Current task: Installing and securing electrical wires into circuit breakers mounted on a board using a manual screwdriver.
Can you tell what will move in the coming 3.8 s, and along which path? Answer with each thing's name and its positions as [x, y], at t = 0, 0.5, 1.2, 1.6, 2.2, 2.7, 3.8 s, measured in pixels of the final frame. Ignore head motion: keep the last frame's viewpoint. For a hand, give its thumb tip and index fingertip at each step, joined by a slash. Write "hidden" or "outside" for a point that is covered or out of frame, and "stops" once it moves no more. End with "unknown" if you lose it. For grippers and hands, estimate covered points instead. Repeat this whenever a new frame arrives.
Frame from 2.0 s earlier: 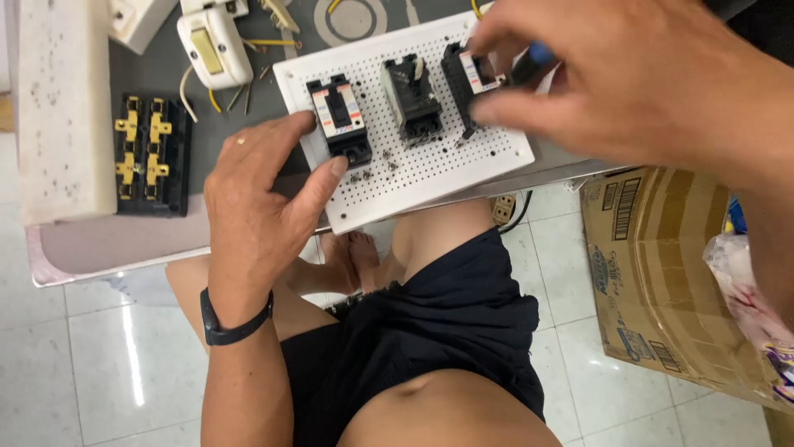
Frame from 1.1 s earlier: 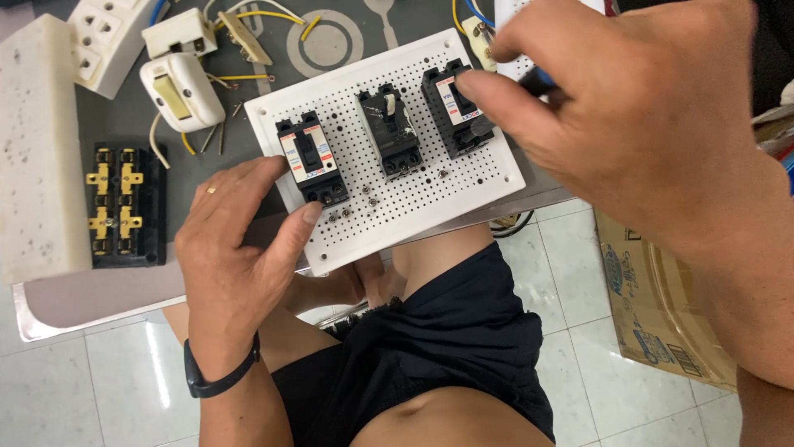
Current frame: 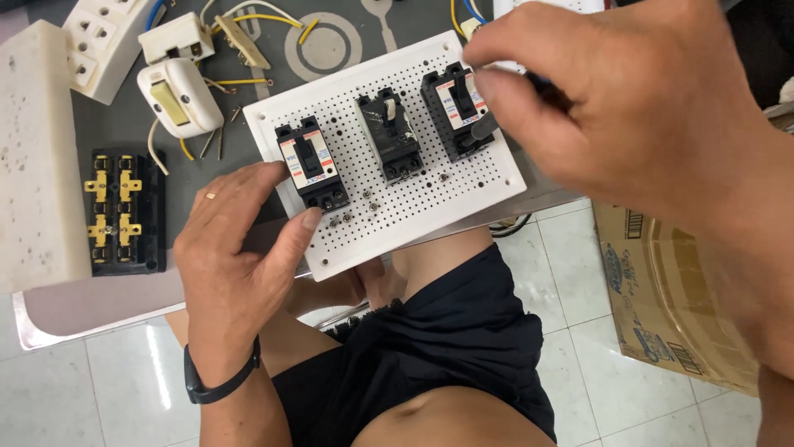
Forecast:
black screwdriver with blue cap: [511, 102] [501, 100] [496, 99] [487, 110] [495, 103] stops
right hand: [501, 51]/[486, 64] [506, 75]/[450, 53] [502, 79]/[453, 43] [464, 115]/[415, 104] [470, 80]/[451, 77] [495, 105]/[449, 82] [487, 86]/[449, 53]

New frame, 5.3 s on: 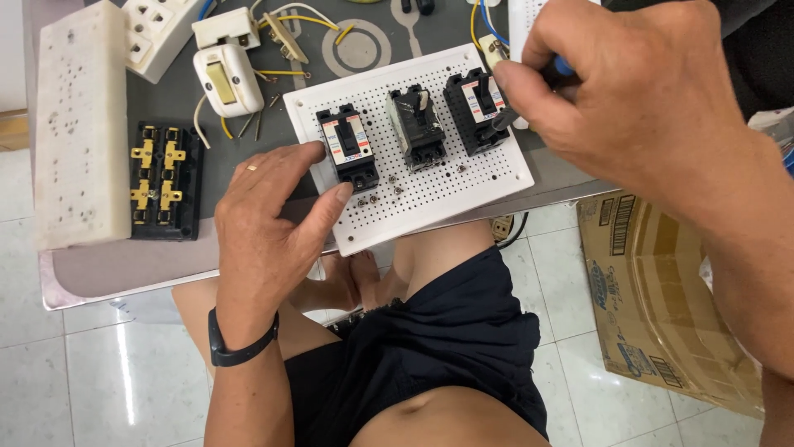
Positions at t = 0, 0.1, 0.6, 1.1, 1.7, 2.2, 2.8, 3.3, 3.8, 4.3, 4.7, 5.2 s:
right hand: [516, 42]/[553, 77] [524, 74]/[522, 67] [510, 74]/[558, 93] [517, 76]/[489, 31] [501, 88]/[489, 62] [530, 60]/[494, 41] [500, 54]/[480, 46] [539, 82]/[490, 31] [496, 75]/[514, 27] [542, 68]/[506, 40] [515, 74]/[515, 50] [502, 66]/[548, 61]

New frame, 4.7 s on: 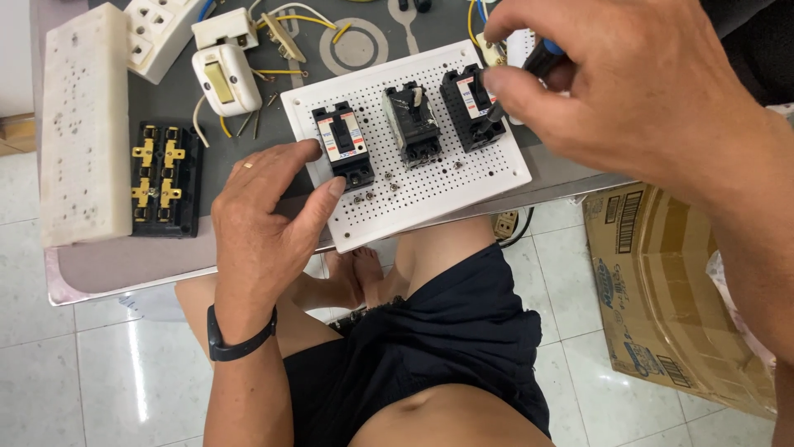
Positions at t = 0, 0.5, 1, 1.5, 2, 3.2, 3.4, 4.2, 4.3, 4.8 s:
black screwdriver with blue cap: [517, 83] [527, 81] [523, 76] [519, 82] [511, 85] [523, 80] [529, 77] [534, 86] [525, 84] [517, 74]
right hand: [506, 69]/[505, 45] [494, 61]/[539, 56] [489, 169]/[526, 1] [500, 55]/[513, 41] [528, 78]/[477, 14] [535, 70]/[476, 1] [546, 65]/outside [502, 74]/[508, 32] [514, 84]/[495, 32] [527, 58]/[506, 32]

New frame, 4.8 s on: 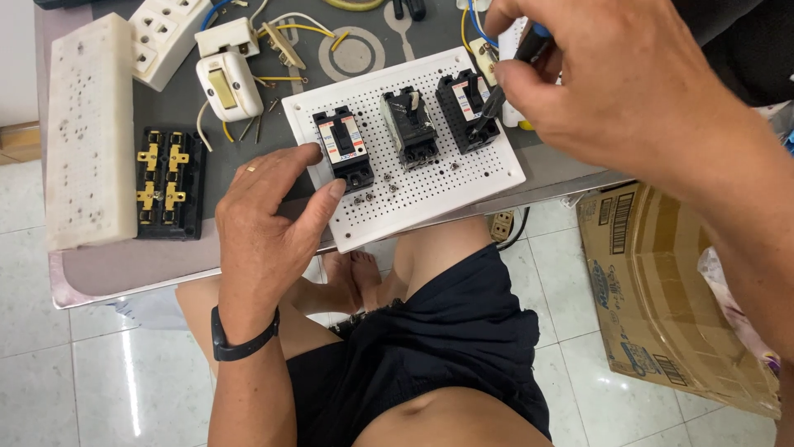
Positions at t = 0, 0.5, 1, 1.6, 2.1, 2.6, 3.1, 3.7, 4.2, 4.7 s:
black screwdriver with blue cap: [509, 77] [508, 85] [493, 85] [497, 82] [509, 75] [497, 90] [509, 84] stops
right hand: [518, 62]/[497, 38] [487, 70]/[507, 56] [520, 80]/[447, 36] [502, 59]/[454, 18] [519, 54]/[512, 62] [506, 76]/[453, 30] [512, 61]/[476, 24] [501, 57]/[470, 9] [508, 59]/[476, 35] [517, 63]/[482, 13]

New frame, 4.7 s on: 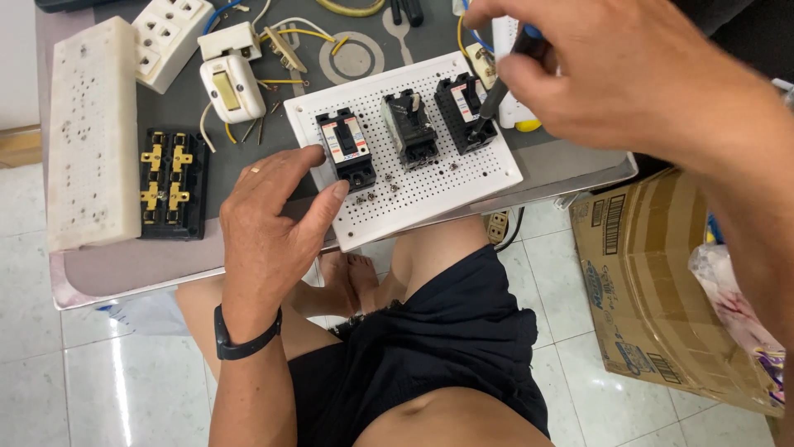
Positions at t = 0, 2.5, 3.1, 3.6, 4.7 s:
black screwdriver with blue cap: [505, 79] [487, 80] [499, 90] [511, 87] [519, 79]
right hand: [515, 64]/[480, 17] [476, 57]/[451, 41] [508, 82]/[460, 54] [507, 87]/[477, 34] [505, 67]/[483, 40]

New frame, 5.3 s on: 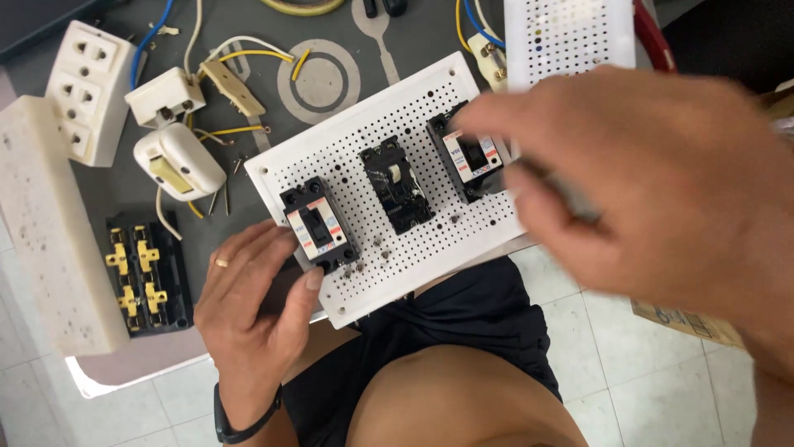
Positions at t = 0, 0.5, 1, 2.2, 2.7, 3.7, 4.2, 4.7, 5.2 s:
black screwdriver with blue cap: [556, 189] [597, 145] [569, 168] [536, 187] [535, 186] [532, 185] stops
left hand: [317, 270]/[298, 242] [321, 264]/[301, 239] [323, 266]/[304, 243] [322, 265]/[306, 244] [419, 262]/[372, 204] [440, 223]/[425, 153] [440, 228]/[425, 153] stops
right hand: [516, 145]/[479, 117] [600, 120]/[623, 72] [571, 143]/[583, 103] [501, 183]/[541, 192] [487, 153]/[475, 136] [482, 162]/[437, 154] [528, 171]/[446, 149] [534, 165]/[463, 146] [534, 165]/[468, 149]

